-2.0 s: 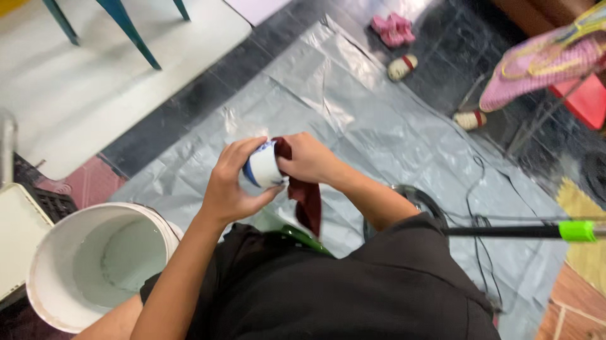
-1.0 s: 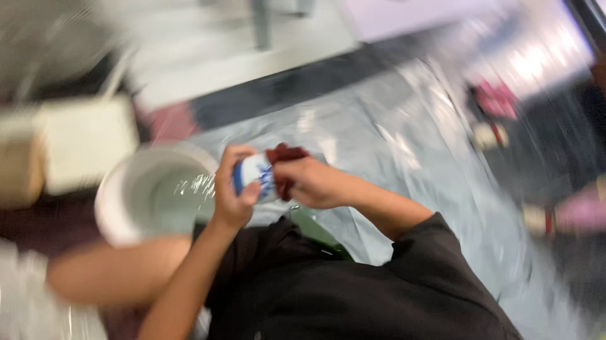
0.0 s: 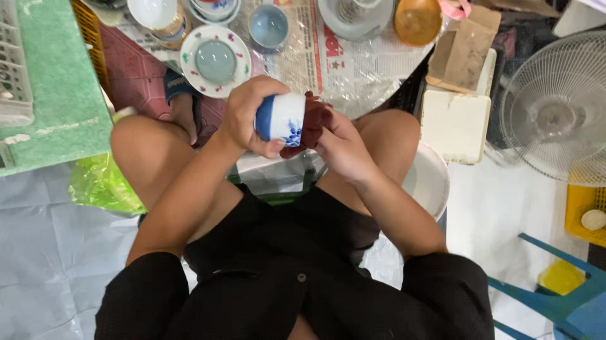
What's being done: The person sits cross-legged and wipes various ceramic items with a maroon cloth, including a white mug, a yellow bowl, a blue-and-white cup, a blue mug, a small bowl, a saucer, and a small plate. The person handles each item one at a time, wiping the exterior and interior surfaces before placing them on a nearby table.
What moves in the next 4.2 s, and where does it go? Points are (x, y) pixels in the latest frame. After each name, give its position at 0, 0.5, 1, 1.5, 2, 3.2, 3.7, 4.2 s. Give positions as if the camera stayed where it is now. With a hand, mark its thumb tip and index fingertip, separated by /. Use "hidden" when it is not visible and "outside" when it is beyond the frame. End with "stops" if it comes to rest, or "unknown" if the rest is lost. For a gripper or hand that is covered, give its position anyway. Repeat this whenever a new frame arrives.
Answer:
blue-and-white floral cup: (281, 119) (234, 78) (245, 105) (237, 105) (202, 81) hidden hidden (269, 121)
maroon cloth: (312, 123) (369, 54) (309, 91) (284, 79) (361, 86) (244, 120) (273, 114) (294, 120)
left hand: (283, 142)/(279, 90) (189, 73)/(241, 52) (211, 115)/(259, 81) (202, 115)/(256, 84) (158, 87)/(218, 57) (262, 101)/(285, 84) (274, 96)/(289, 86) (294, 129)/(281, 86)
right hand: (311, 130)/(300, 122) (420, 66)/(390, 18) (373, 89)/(335, 102) (292, 103)/(302, 83) (416, 76)/(406, 45) (262, 116)/(270, 91) (261, 148)/(292, 83) (297, 140)/(305, 97)

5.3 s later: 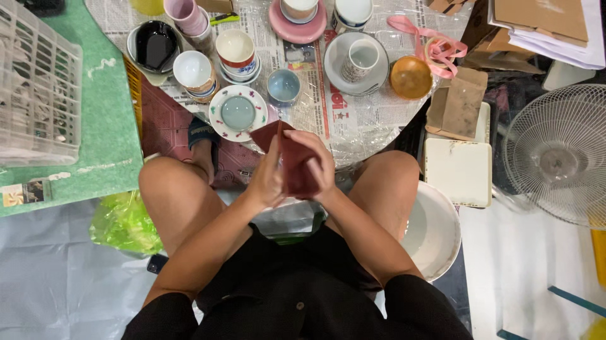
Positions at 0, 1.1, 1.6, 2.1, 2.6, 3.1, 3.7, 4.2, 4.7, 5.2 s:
blue-and-white floral cup: hidden (290, 175) (287, 156) (274, 147) (264, 173) (273, 158) (279, 146) (278, 142) (280, 145) (309, 166)
maroon cloth: (295, 161) (298, 160) (307, 182) (347, 124) (267, 148) (292, 166) (302, 137) (303, 137) (305, 144) (335, 156)
left hand: (293, 162)/(290, 133) (293, 187)/(284, 140) (290, 179)/(281, 129) (260, 156)/(271, 124) (266, 147)/(272, 137) (277, 166)/(274, 127) (286, 167)/(274, 121) (241, 176)/(226, 136) outside unknown
right hand: (308, 156)/(291, 134) (318, 138)/(291, 142) (305, 144)/(290, 159) (370, 121)/(370, 102) (282, 189)/(280, 162) (273, 189)/(270, 172) (276, 174)/(276, 160) (276, 168)/(275, 157) (272, 169)/(272, 156) (307, 188)/(304, 175)

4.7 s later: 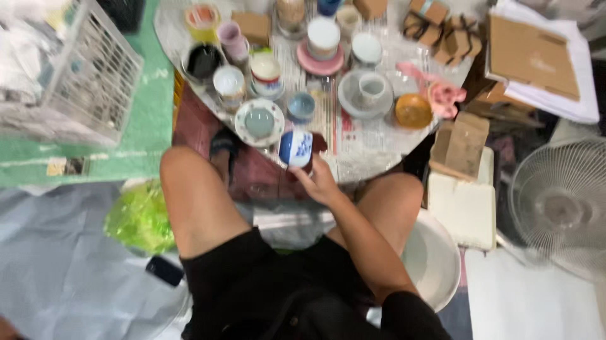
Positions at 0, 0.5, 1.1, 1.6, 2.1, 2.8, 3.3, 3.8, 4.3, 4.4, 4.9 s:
blue-and-white floral cup: (296, 148) (320, 167) (301, 155) (284, 147) (289, 154) (298, 165) (275, 151) (294, 153) (300, 149) (301, 156) (288, 144)
maroon cloth: (317, 149) (342, 159) (323, 148) (311, 158) (272, 143) (315, 181) (306, 164) (315, 161) (321, 162) (327, 166) (314, 144)
left hand: (158, 196)/(145, 148) (35, 284)/outside (267, 184)/(263, 168) (272, 128)/(296, 143) (291, 158)/(304, 157) (304, 170)/(301, 151) (268, 135)/(291, 143) (298, 176)/(302, 140) (305, 173)/(301, 135) (304, 175)/(300, 139) (275, 150)/(284, 137)
right hand: (288, 168)/(289, 158) (316, 185)/(314, 174) (296, 179)/(296, 168) (320, 166)/(320, 157) (301, 155)/(295, 144) (304, 185)/(298, 169) (303, 174)/(296, 157) (294, 186)/(298, 157) (289, 163)/(306, 134) (292, 164)/(307, 134) (284, 160)/(299, 113)

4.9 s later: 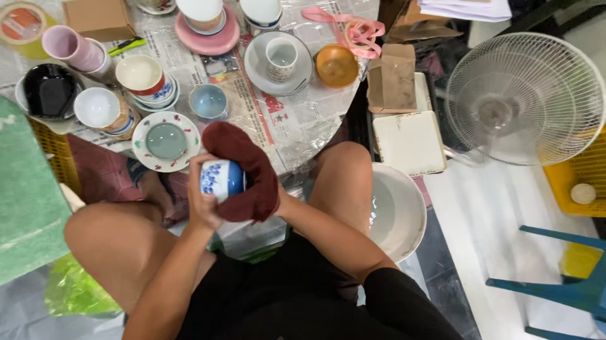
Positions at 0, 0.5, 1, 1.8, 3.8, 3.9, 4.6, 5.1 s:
blue-and-white floral cup: (222, 179) (213, 170) (218, 173) (227, 179) (331, 60) stops
maroon cloth: (252, 172) (285, 132) (237, 177) (255, 174) (337, 149) (327, 142) (276, 124) (268, 151)
blue patterned mug: (208, 102) (208, 102) (208, 102) (208, 102) (208, 102) (208, 102) (212, 101) (251, 123)
left hand: (208, 194)/(215, 162) (195, 176)/(204, 152) (230, 170)/(243, 158) (253, 195)/(227, 157) (310, 90)/(310, 76) (284, 97)/(283, 82) (217, 116)/(221, 113) (239, 149)/(241, 146)
right hand: (225, 206)/(217, 143) (274, 134)/(284, 107) (231, 177)/(229, 154) (243, 194)/(227, 153) (292, 139)/(293, 123) (292, 136)/(293, 121) (278, 122)/(282, 114) (265, 145)/(266, 139)

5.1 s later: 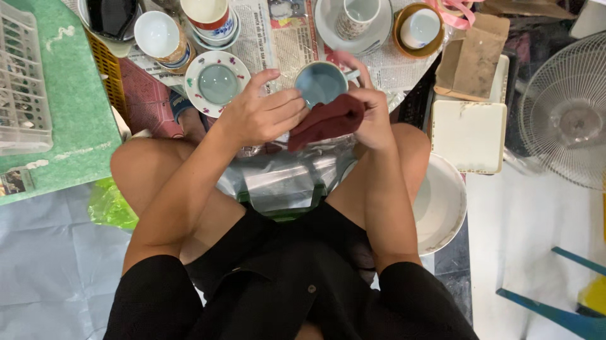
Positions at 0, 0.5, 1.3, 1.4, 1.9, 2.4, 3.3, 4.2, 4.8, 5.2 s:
maroon cloth: (328, 121) (383, 174) (484, 253) (489, 235) (309, 162) (289, 127) (296, 129) (336, 122) (335, 153) (310, 97)
blue patterned mug: (321, 86) (379, 137) (445, 205) (437, 201) (295, 145) (248, 113) (263, 108) (274, 110) (282, 124) (226, 99)
left hand: (297, 112)/(301, 109) (371, 166)/(384, 109) (432, 219)/(432, 183) (430, 208)/(437, 178) (284, 129)/(305, 110) (242, 121)/(252, 82) (253, 115)/(265, 86) (284, 155)/(252, 86) (275, 131)/(250, 67) (229, 113)/(230, 75)
right hand: (326, 113)/(329, 107) (396, 151)/(400, 121) (506, 265)/(503, 247) (513, 253)/(509, 231) (301, 172)/(294, 149) (266, 138)/(257, 113) (281, 142)/(271, 116) (314, 125)/(313, 114) (297, 158)/(299, 143) (292, 156)/(288, 126)

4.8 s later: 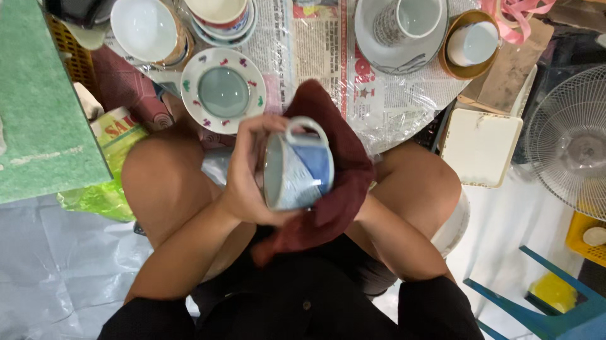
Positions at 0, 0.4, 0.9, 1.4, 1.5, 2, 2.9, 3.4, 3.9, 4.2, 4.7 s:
maroon cloth: (339, 179) (329, 132) (295, 166) (290, 170) (300, 164) (320, 186) (323, 142) (315, 159) (316, 159) (372, 114) (300, 156)
blue patterned mug: (298, 168) (245, 152) (272, 163) (282, 165) (284, 166) (297, 169) (302, 155) (296, 143) (281, 166) (282, 166) (267, 154)
left hand: (307, 208)/(282, 127) (249, 178)/(243, 111) (287, 155)/(293, 114) (302, 170)/(301, 128) (312, 179)/(297, 125) (323, 205)/(293, 147) (323, 192)/(293, 133) (302, 182)/(309, 128) (300, 188)/(271, 138) (290, 184)/(268, 142) (248, 169)/(275, 118)
right hand: (298, 181)/(301, 163) (303, 197)/(299, 157) (267, 204)/(281, 159) (301, 204)/(316, 143) (311, 203)/(328, 125) (327, 213)/(339, 121) (339, 141)/(321, 113) (319, 121)/(297, 112) (306, 133)/(301, 110) (427, 105)/(393, 76) (275, 188)/(282, 165)

